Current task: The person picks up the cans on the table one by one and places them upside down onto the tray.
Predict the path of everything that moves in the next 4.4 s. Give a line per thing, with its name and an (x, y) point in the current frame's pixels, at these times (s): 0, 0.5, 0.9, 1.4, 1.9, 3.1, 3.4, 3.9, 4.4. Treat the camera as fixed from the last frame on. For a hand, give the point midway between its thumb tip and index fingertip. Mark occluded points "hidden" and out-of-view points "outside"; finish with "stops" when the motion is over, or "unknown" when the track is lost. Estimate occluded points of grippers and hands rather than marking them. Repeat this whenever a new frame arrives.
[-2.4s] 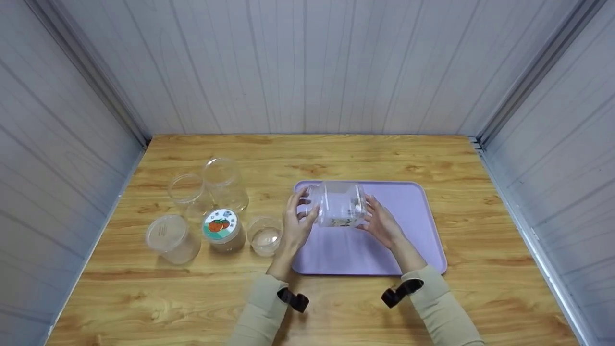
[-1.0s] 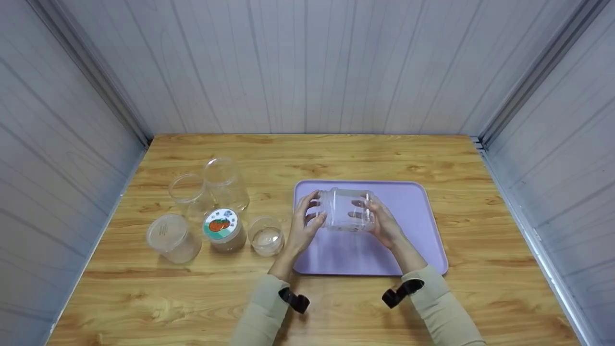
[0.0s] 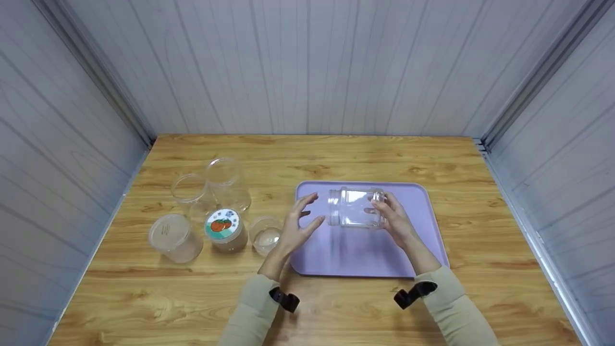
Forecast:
clear square jar with label: (357, 209) (365, 209) (371, 206) (379, 204) (389, 202) (406, 199) (409, 198) (412, 196) (416, 196)
left hand: (317, 203) (308, 204) (298, 205) (289, 207) (286, 211) (279, 222) (277, 223) (275, 225) (274, 228)
right hand: (370, 195) (376, 193) (380, 190) (387, 187) (396, 185) (409, 178) (412, 177) stops

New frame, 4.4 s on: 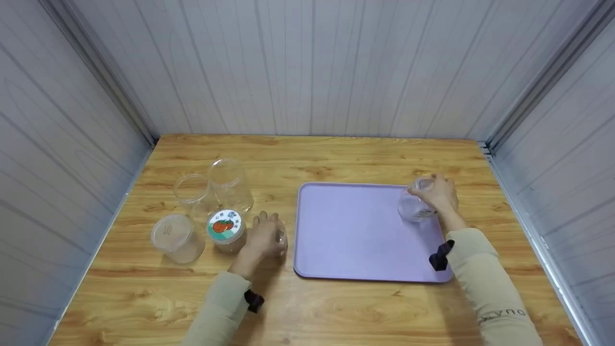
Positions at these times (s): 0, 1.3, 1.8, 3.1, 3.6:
short clear round jar: (270, 238) (270, 239) (270, 236) (278, 222) (286, 215)
left hand: (276, 229) (276, 229) (274, 223) (284, 213) (288, 207)
right hand: (419, 180) (412, 178) (412, 175) (408, 168) (400, 162)

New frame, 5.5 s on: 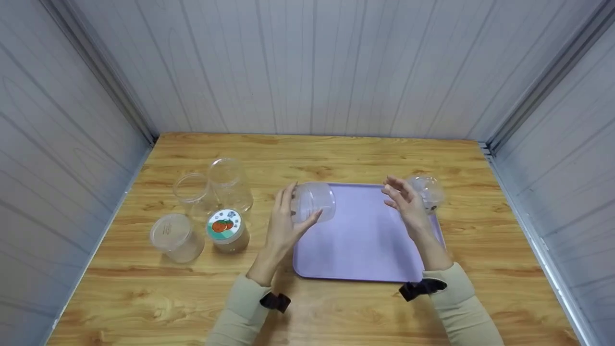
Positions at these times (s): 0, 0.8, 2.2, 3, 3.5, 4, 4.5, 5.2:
short clear round jar: (313, 203) (325, 206) (339, 215) (341, 218) (343, 218) (347, 218) (352, 213) (363, 206)
left hand: (306, 194) (314, 197) (328, 203) (330, 205) (331, 206) (326, 205) (317, 202) (304, 201)
right hand: (384, 181) (370, 192) (351, 203) (348, 209) (349, 210) (353, 209) (357, 205) (364, 197)

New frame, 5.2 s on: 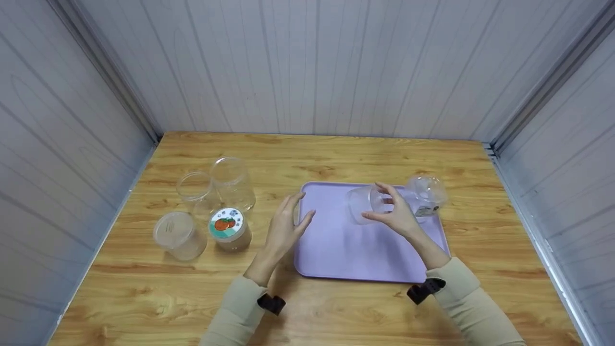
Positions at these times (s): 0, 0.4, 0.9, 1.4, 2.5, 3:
left hand: (306, 200) (298, 199) (289, 194) (279, 184) (257, 168) (246, 163)

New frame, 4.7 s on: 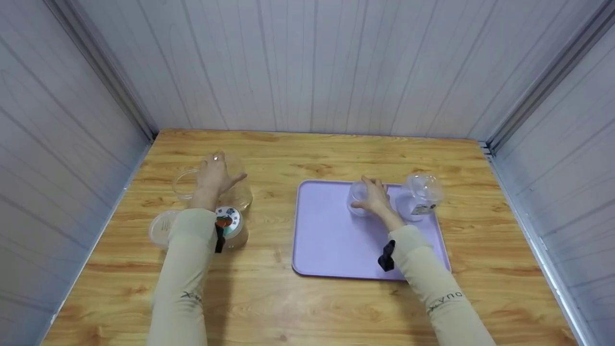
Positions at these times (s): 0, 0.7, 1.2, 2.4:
tall clear round jar: (230, 182) (230, 182) (233, 180) (252, 172)
left hand: (230, 161) (229, 161) (231, 158) (243, 152)
right hand: (354, 188) (355, 188) (357, 188) (359, 175)

